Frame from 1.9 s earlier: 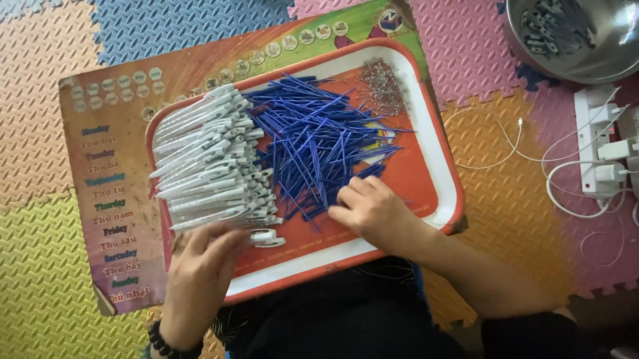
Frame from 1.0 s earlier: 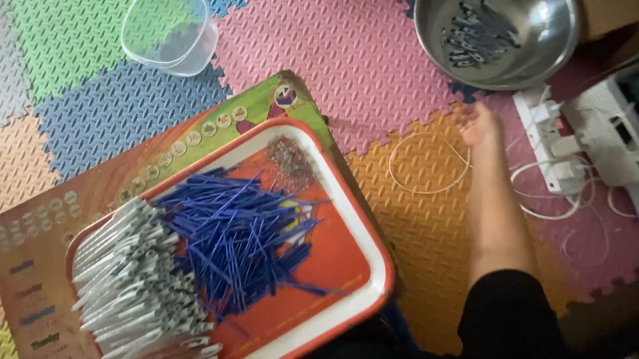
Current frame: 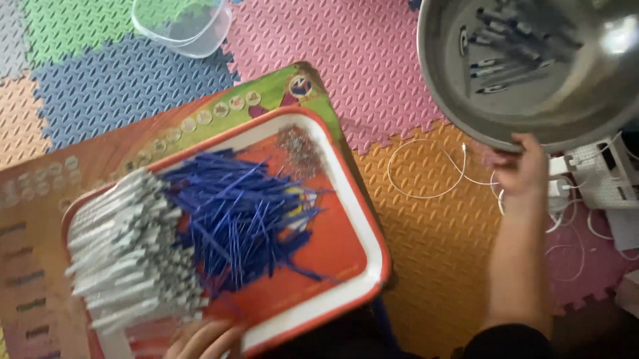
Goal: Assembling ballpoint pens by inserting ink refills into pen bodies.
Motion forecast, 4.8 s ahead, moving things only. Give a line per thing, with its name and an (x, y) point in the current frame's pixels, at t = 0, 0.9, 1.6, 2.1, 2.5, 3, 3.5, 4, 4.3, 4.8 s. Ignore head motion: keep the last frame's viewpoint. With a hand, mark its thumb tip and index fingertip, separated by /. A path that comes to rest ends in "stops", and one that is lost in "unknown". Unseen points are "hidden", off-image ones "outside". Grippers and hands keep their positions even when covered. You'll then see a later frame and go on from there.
stainless steel bowl: (539, 58) (444, 103) (363, 119) (363, 71) (511, 46) (601, 105) outside (469, 124) stops
bunch of assembled blue pens: (514, 48) (415, 162) (366, 233) (263, 256) stops
left hand: (238, 331)/(236, 330) (319, 240)/(326, 215) (315, 254)/(315, 230) (305, 271)/(308, 252) (277, 267)/(277, 250) (274, 265)/(278, 256) (284, 250)/(286, 232) (276, 258)/(274, 241) (260, 262)/(252, 253) (166, 259)/(178, 237)
right hand: (515, 137)/(509, 135) (445, 175)/(446, 152) (429, 174)/(421, 166) (432, 136)/(432, 127) (489, 127)/(483, 117) (568, 165)/(561, 163) outside (376, 201)/(370, 195) (332, 191)/(331, 186) (323, 188)/(333, 179)

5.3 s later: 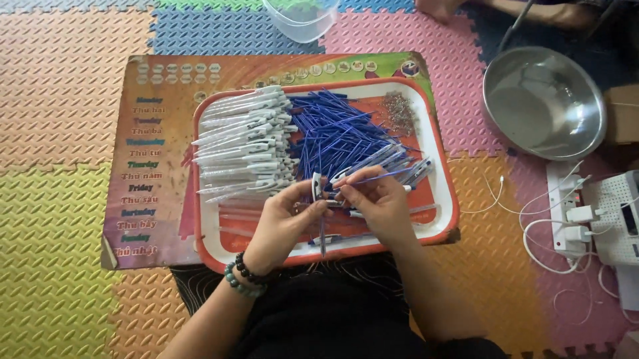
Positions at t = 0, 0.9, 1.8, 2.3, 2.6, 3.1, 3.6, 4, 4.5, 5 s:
clear pen with white clip: (319, 207) (327, 216) (328, 214) (326, 221) (330, 227) (332, 239) (328, 235) (327, 242) (318, 247) (294, 225)
blue ink refill: (377, 177) (366, 201) (362, 220) (360, 158) hidden hidden hidden hidden hidden hidden
left hand: (320, 206)/(318, 180) (326, 216)/(321, 185) (330, 218)/(319, 183) (325, 219)/(320, 186) (330, 227)/(328, 193) (332, 241)/(341, 209) (329, 232)/(331, 193) (328, 235)/(331, 201) (319, 229)/(334, 216) (299, 209)/(318, 201)
right hand: (343, 190)/(350, 185) (330, 206)/(339, 203) (327, 205)/(333, 205) (351, 178)/(367, 134) (347, 163)/(343, 167) (349, 162)/(343, 167) (348, 166)/(343, 162) (358, 160)/(354, 170) (356, 169)/(347, 174) (357, 167)/(349, 174)

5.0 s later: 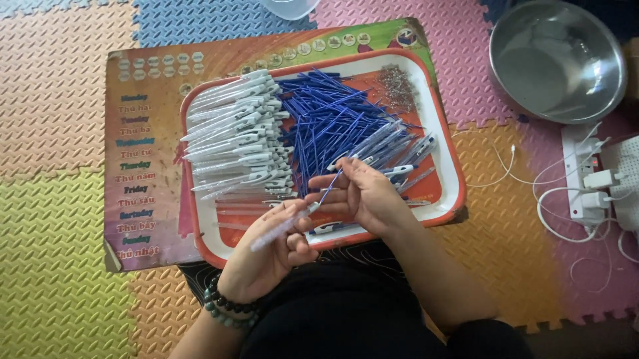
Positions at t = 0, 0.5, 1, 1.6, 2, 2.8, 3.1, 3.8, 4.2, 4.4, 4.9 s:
clear pen with white clip: (286, 226) (260, 221) (240, 222) (258, 214) (263, 212) hidden hidden hidden hidden hidden hidden
clear pen with white clip: hidden hidden hidden hidden (388, 201) (404, 183) (324, 200) (321, 218) (320, 213) (319, 216) (320, 220)
blue ink refill: (332, 183) (331, 201) (397, 117) (418, 90) (396, 115) (351, 166) (334, 186) (351, 173) (358, 185) stops
left hand: (290, 210)/(310, 199) (266, 203)/(285, 197) (243, 221)/(238, 176) (280, 238)/(279, 209) (276, 227)/(274, 206) (315, 220)/(313, 196) (319, 199)/(323, 182) (313, 206)/(316, 181) (313, 205)/(317, 178) (311, 206)/(315, 181) (316, 213)/(320, 183)
right hand: (349, 159)/(342, 168) (332, 171)/(331, 178) (393, 102)/(391, 103) (411, 88)/(414, 81) (385, 209)/(376, 196) (393, 191)/(391, 176) (324, 214)/(328, 193) (342, 176)/(344, 169) (322, 199)/(326, 193) stops

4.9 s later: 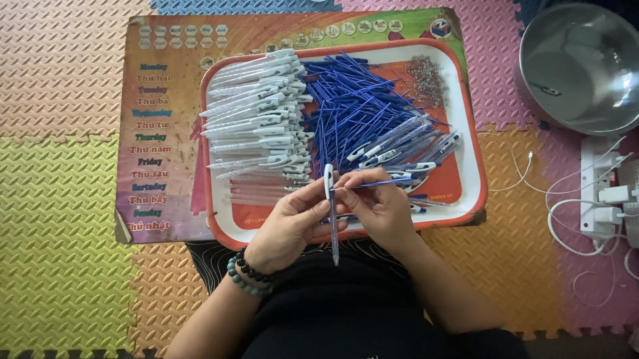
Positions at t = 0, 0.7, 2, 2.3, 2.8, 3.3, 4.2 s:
clear pen with white clip: (332, 211) (335, 214) (332, 224) (333, 231) (328, 227) (321, 229) (265, 191)
blue ink refill: (373, 183) (369, 202) hidden hidden hidden hidden hidden
blue ink refill: hidden hidden hidden hidden hidden (339, 179) (466, 71)
blue pen plunger: hidden hidden (346, 173) (359, 153) hidden hidden hidden
left hand: (329, 205)/(334, 174) (331, 206)/(334, 171) (329, 217)/(339, 186) (331, 224)/(340, 193) (325, 214)/(328, 176) (318, 207)/(331, 194) (261, 200)/(275, 185)
right hand: (336, 192)/(345, 188) (336, 198)/(345, 197) (347, 153)/(346, 165) (370, 124)/(358, 131) (372, 137)/(365, 123) (346, 186)/(329, 186) (448, 86)/(454, 79)

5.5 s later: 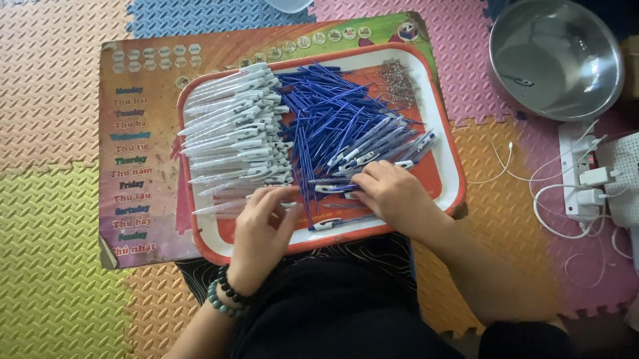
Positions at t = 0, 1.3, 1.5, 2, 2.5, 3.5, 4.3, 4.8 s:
clear pen with white clip: (351, 188) (319, 220) (320, 220) (317, 217) (318, 218) (320, 224) (319, 235) (313, 230)
blue ink refill: (351, 186) (354, 185) (356, 190) (356, 197) (349, 231) hidden hidden hidden
blue pen plunger: hidden hidden hidden hidden hidden (327, 176) (344, 154) hidden
left hand: (300, 205)/(300, 187) (315, 213)/(320, 188) (316, 211)/(322, 188) (314, 210)/(317, 184) (313, 210)/(315, 184) (316, 217)/(325, 193) (316, 225)/(326, 201) (308, 213)/(310, 189)
right hand: (353, 193)/(355, 179) (323, 200)/(331, 192) (319, 201)/(328, 198) (315, 201)/(325, 199) (321, 224)/(323, 211) (333, 156)/(330, 166) (355, 133)/(350, 115) (339, 169)/(320, 158)

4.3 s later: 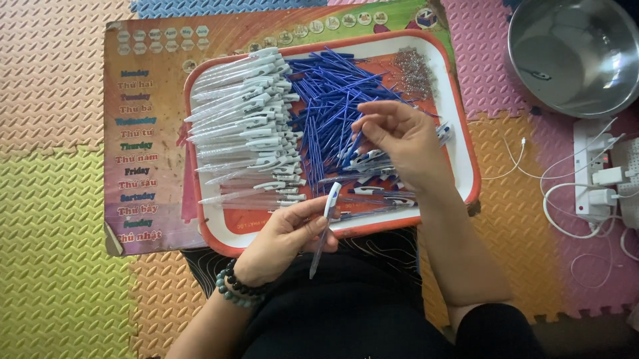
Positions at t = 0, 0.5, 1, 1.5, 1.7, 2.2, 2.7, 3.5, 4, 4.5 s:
clear pen with white clip: (324, 228) (319, 223) (309, 222) (290, 237) (280, 240) (255, 223) (255, 201) hidden hidden hidden
clear pen with white clip: hidden hidden hidden hidden hidden hidden hidden hidden (366, 146) (355, 183)
blue ink refill: hidden hidden hidden (331, 185) (339, 176) (377, 147) (459, 66) (422, 150) (404, 156) (356, 192)
left hand: (322, 218)/(332, 194) (315, 206)/(317, 182) (305, 206)/(317, 207) (290, 218)/(301, 218) (279, 220)/(292, 220) (254, 218)/(250, 171) (242, 213)/(258, 188) (265, 208)/(265, 186) (288, 211)/(276, 184) (327, 193)/(331, 174)
right hand: (365, 124)/(361, 105) (347, 161)/(328, 150) (342, 169)/(317, 170) (347, 169)/(326, 177) (357, 160)/(338, 166) (400, 131)/(384, 135) (461, 58)/(448, 61) (411, 168)/(408, 152) (388, 168)/(390, 153) (350, 189)/(345, 179)

